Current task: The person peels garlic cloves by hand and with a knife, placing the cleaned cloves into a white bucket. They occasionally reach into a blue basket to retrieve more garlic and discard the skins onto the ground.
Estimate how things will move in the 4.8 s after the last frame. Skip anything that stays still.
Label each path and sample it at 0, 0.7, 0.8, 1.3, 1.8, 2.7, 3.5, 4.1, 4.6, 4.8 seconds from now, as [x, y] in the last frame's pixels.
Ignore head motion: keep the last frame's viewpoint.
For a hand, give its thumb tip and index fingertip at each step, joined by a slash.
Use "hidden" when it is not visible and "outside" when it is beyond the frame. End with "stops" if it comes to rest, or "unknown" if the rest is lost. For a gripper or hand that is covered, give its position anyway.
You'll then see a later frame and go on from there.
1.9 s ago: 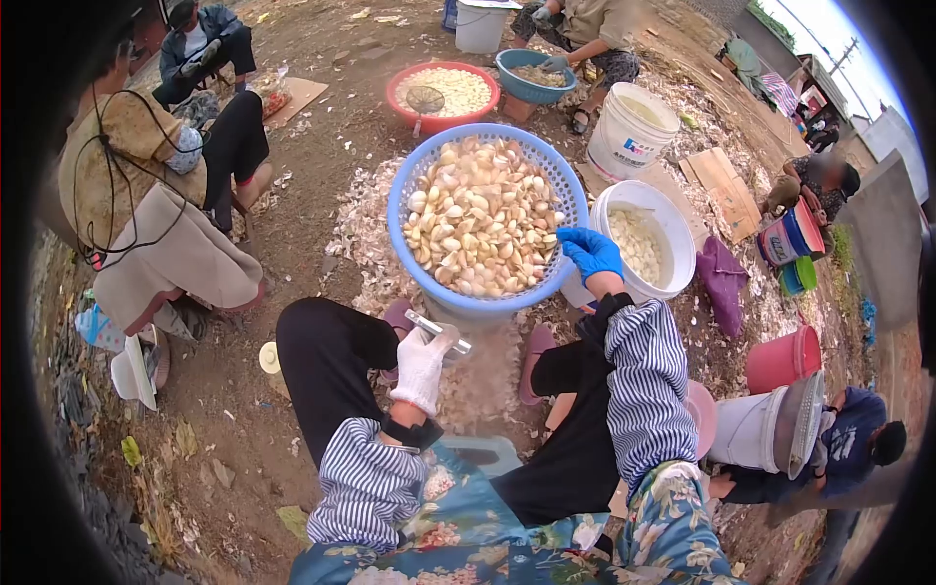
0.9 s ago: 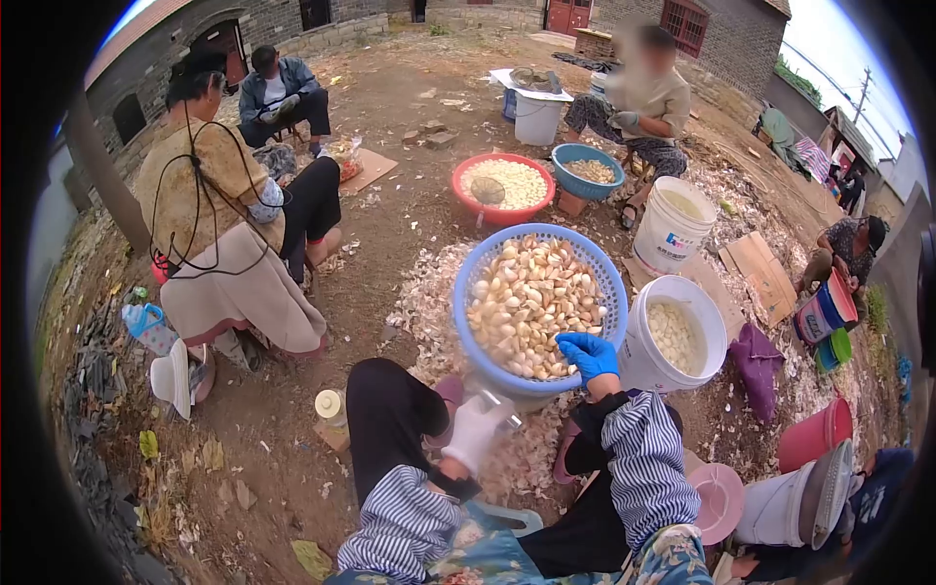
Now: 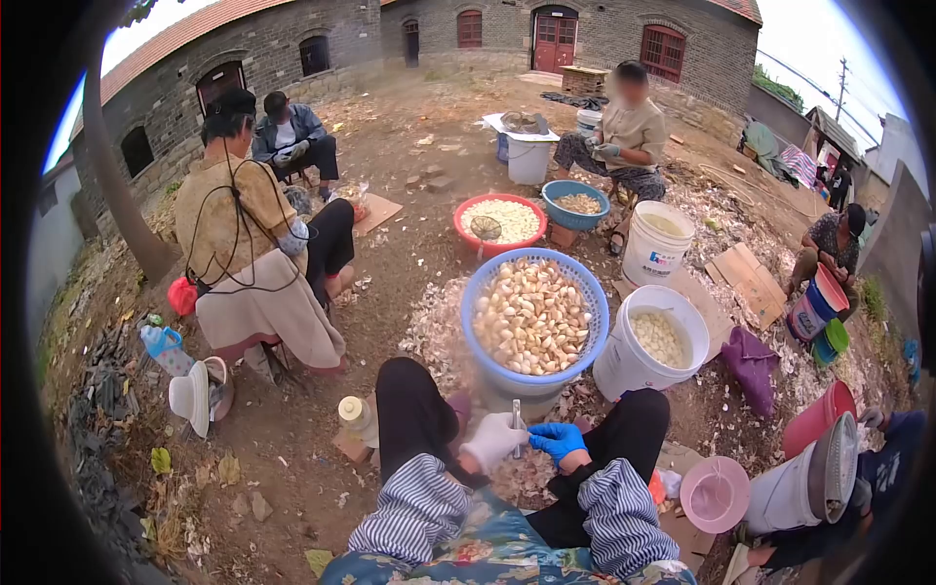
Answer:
small metal peeling knife: [516, 426] [503, 444] [500, 441] [499, 423] [489, 418] [488, 417] [508, 427] [503, 425] [477, 412] [447, 408]
tan garlic clove: hidden [539, 430] [535, 437] [519, 440] [526, 435] [523, 443] [531, 445] [503, 431] hidden hidden
left hand: [529, 433]/[526, 434] [512, 436]/[516, 439] [508, 434]/[511, 440] [511, 430]/[509, 422] [507, 428]/[507, 418] [502, 422]/[502, 418] [518, 436]/[519, 427] [512, 433]/[512, 428] [496, 416]/[497, 410] [465, 409]/[466, 406]

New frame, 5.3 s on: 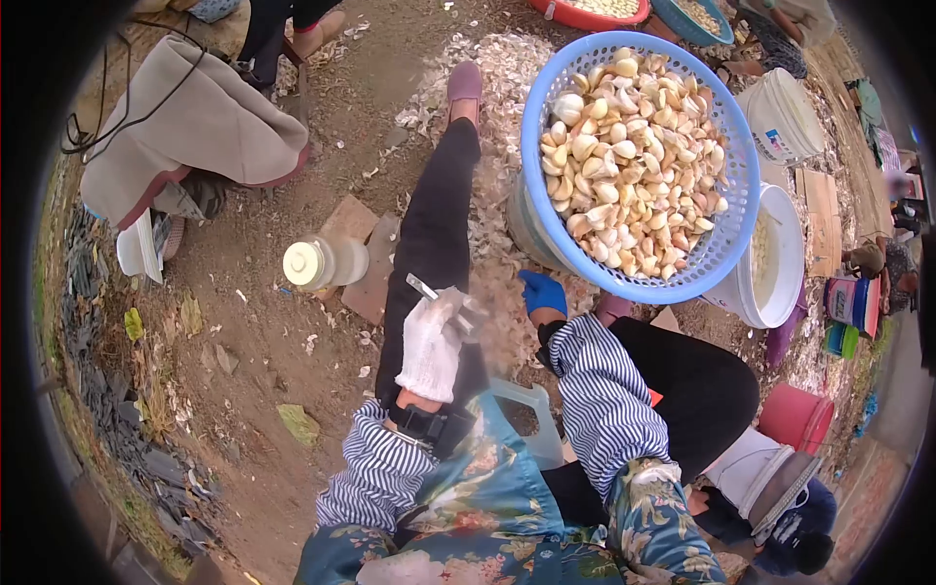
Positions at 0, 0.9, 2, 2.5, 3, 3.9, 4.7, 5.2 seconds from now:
small metal peeling knife: [439, 301] [444, 276] [532, 362] [535, 382] [539, 376] [536, 365] [524, 364] [519, 358]
left hand: [449, 296]/[458, 299] [464, 272]/[470, 275] [547, 383]/[543, 379] [555, 398]/[552, 401] [558, 380]/[546, 387] [552, 360]/[544, 375] [541, 363]/[535, 373] [535, 354]/[530, 364]
right hand: [527, 286]/[522, 273] [513, 279]/[516, 267] [544, 392]/[543, 356] [568, 394]/[569, 371] [566, 404]/[565, 379] [607, 393]/[602, 378] [791, 345]/[815, 334] [623, 406]/[653, 410]

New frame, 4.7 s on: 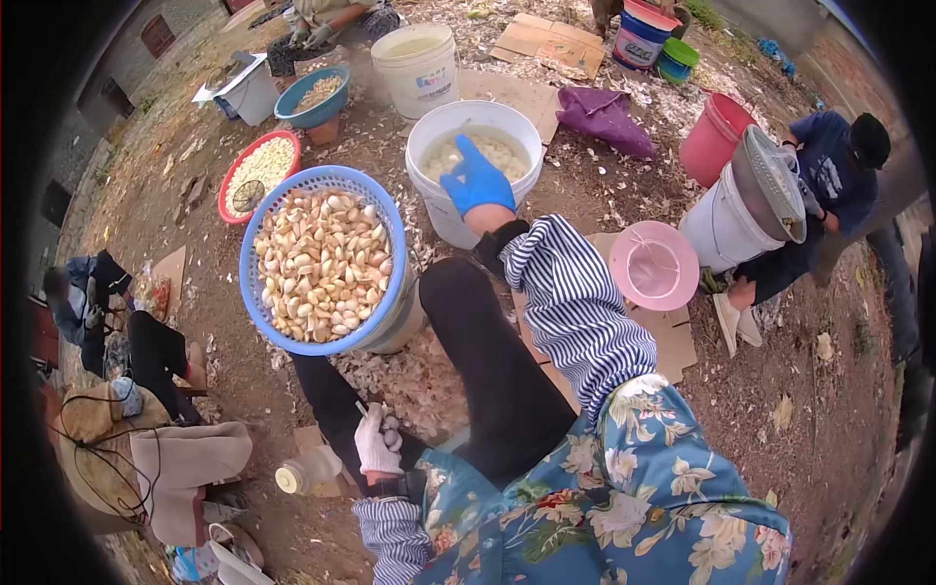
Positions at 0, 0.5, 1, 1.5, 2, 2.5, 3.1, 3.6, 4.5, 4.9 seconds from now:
small metal peeling knife: [366, 414] [371, 412] [384, 406] [390, 403] [392, 403] [397, 401] [397, 400] [385, 411] [359, 433] [341, 442]
pale garlic clove: hidden hidden hidden hidden hidden hidden hidden hidden [316, 319] [347, 358]
left hand: [371, 404]/[385, 410] [377, 402]/[386, 408] [392, 398]/[396, 403] [398, 397]/[402, 402] [400, 396]/[407, 402] [405, 392]/[412, 398] [403, 391]/[410, 397] [383, 391]/[400, 396] [348, 425]/[365, 420] [339, 431]/[344, 422]
right hand: [445, 195]/[456, 156] [544, 340]/[569, 312] [574, 317]/[594, 298] [591, 302]/[597, 296] [548, 304]/[551, 294] [611, 304]/[608, 294] [583, 343]/[599, 328] [566, 338]/[560, 327] [321, 322]/[309, 315] [348, 358]/[338, 346]

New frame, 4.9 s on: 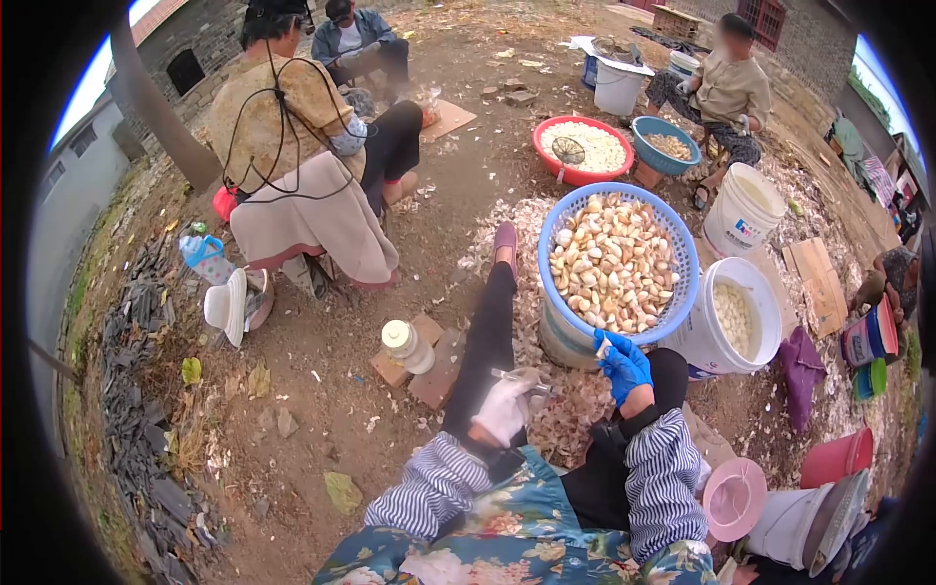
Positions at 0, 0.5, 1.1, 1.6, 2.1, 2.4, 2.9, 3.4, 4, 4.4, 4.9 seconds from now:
small metal peeling knife: [522, 382] [547, 387] [513, 371] [546, 383] [520, 379] [526, 378] [519, 378] [540, 378] [554, 394] [545, 390] [527, 382]
pale garlic clove: [603, 348] [578, 395] [571, 405] [574, 399] [562, 407] [567, 403] [571, 401] [574, 401] [576, 402] [577, 401] [693, 392]
left hand: [534, 376]/[542, 375] [565, 397]/[565, 385] [533, 371]/[534, 368] [562, 392]/[564, 381] [533, 378]/[534, 376] [543, 381]/[543, 372] [535, 380]/[536, 376] [557, 388]/[558, 377] [570, 397]/[569, 393] [553, 387]/[552, 387] [538, 381]/[539, 382]
right hand: [607, 350]/[604, 335] [588, 392]/[578, 384] [576, 400]/[571, 393] [581, 397]/[575, 388] [568, 406]/[560, 398] [577, 402]/[571, 394] [574, 399]/[569, 389] [580, 395]/[570, 388] [580, 398]/[571, 389] [580, 399]/[569, 392] [701, 390]/[696, 380]

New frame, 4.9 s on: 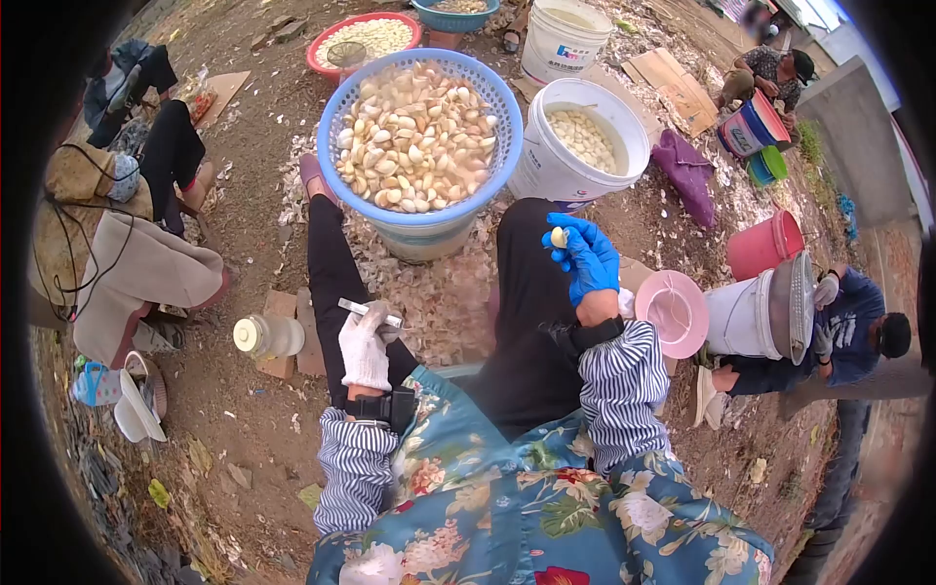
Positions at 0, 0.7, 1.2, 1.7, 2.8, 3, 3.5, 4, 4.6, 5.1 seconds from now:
small metal peeling knife: [370, 313] [386, 312] [399, 305] [390, 312] [399, 313] [400, 312] [399, 312] [403, 311] [407, 310] [424, 306]
orange plastic bag: [590, 312] [590, 309] [592, 314] [590, 315] [577, 312] [579, 311] [571, 320] [585, 320] [566, 326] [566, 326]
left hand: [379, 306]/[383, 306] [390, 301]/[396, 304] [404, 296]/[407, 299] [394, 305]/[396, 306] [403, 305]/[404, 306] [402, 304]/[404, 307] [405, 305]/[405, 306] [407, 304]/[407, 306] [408, 305]/[412, 306] [426, 303]/[430, 305]
right hand: [567, 231]/[557, 221] [567, 307]/[570, 304] [577, 342]/[579, 328] [550, 337]/[555, 326] [544, 307]/[557, 297] [570, 309]/[570, 303] [558, 329]/[557, 321] [597, 312]/[613, 295] [602, 275]/[602, 269] [578, 289]/[584, 281]

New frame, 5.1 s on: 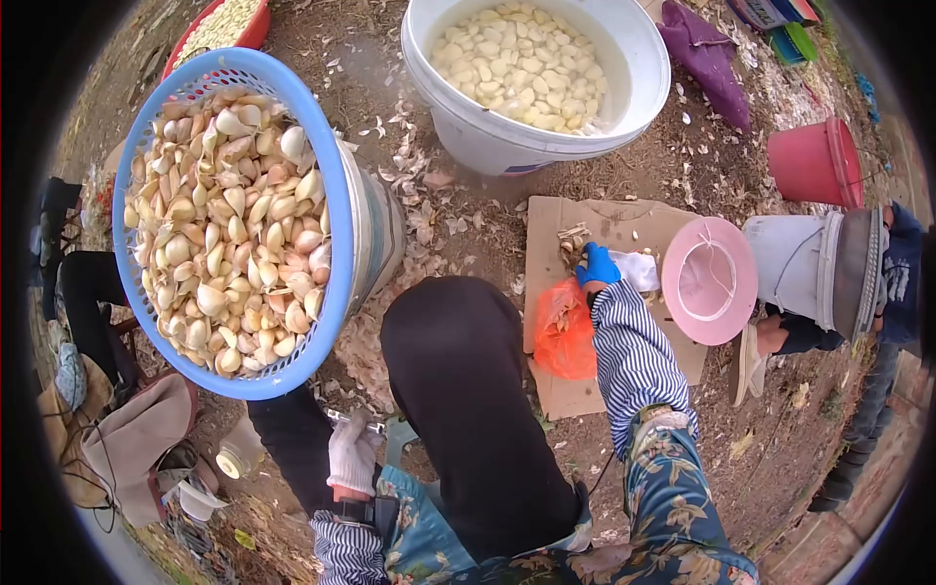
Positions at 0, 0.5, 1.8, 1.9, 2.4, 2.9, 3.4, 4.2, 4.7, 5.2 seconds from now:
small metal peeling knife: [355, 421] [359, 415] [367, 407] [367, 406] [368, 405] [368, 405] [370, 404] [348, 427] [338, 529] [347, 567]
handful of garlic scraps: [573, 246] [573, 246] [573, 246] [573, 246] [569, 241] [573, 243] [567, 245] [625, 311] [525, 584] outside
left hand: [357, 416]/[363, 415] [363, 410]/[367, 408] [370, 402]/[374, 402] [370, 401]/[374, 401] [371, 400]/[376, 398] [372, 399]/[377, 396] [373, 400]/[378, 396] [349, 423]/[355, 420] [343, 531]/[343, 515] [354, 572]/[354, 558]
right hand: [578, 266]/[586, 251] [591, 243]/[591, 233] [579, 247]/[590, 248] [572, 248]/[586, 244] [561, 245]/[575, 234] [565, 254]/[585, 226] [562, 255]/[563, 240] [638, 305]/[621, 275] [551, 562]/[519, 524] outside/[435, 578]

